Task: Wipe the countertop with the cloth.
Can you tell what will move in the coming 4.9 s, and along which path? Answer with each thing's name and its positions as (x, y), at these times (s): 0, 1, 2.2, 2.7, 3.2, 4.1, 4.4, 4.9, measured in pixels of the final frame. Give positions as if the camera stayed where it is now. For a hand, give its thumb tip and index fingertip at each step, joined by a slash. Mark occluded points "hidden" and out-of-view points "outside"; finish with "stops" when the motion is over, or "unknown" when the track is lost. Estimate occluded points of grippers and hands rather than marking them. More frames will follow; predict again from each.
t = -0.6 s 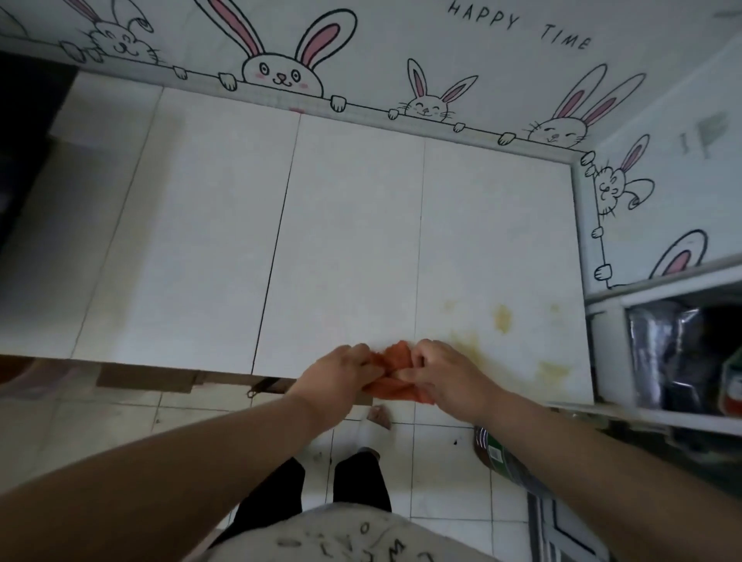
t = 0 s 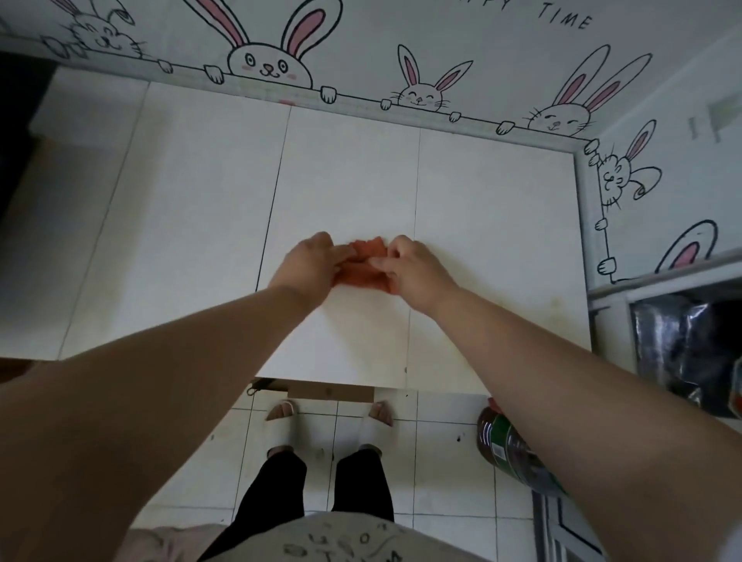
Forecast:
orange cloth: (365, 264) (428, 262) (491, 316) (515, 376) (529, 344) (578, 302) (580, 353) (567, 380)
left hand: (336, 266)/(356, 250) (397, 261)/(419, 245) (455, 316)/(480, 297) (473, 378)/(506, 369) (495, 331)/(519, 322) (591, 287)/(572, 286) (582, 343)/(600, 343) (545, 379)/(568, 379)
right hand: (367, 263)/(391, 268) (432, 258)/(451, 267) (494, 314)/(511, 322) (519, 379)/(535, 380) (536, 345)/(547, 357) (581, 314)/(574, 305) (576, 380)/(579, 350) (549, 407)/(551, 383)

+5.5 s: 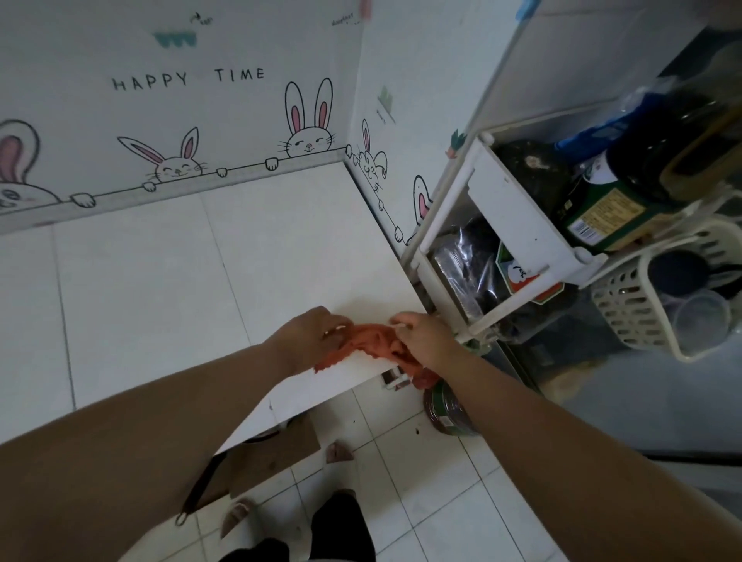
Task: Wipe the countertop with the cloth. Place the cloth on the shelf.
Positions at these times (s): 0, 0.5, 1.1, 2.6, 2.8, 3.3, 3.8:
orange cloth: (373, 343) (350, 309) (393, 312) (335, 241) (394, 219) (475, 186) (518, 177)
left hand: (344, 336)/(353, 326) (331, 310)/(339, 299) (364, 316)/(382, 302) (327, 234)/(323, 191) (394, 218)/(393, 190) (460, 120)/(454, 100) (565, 108)/(606, 67)
right hand: (396, 328)/(386, 327) (371, 319)/(354, 304) (413, 330)/(399, 305) (339, 229)/(331, 214) (412, 193)/(409, 182) (491, 194)/(509, 208) (557, 193)/(558, 76)

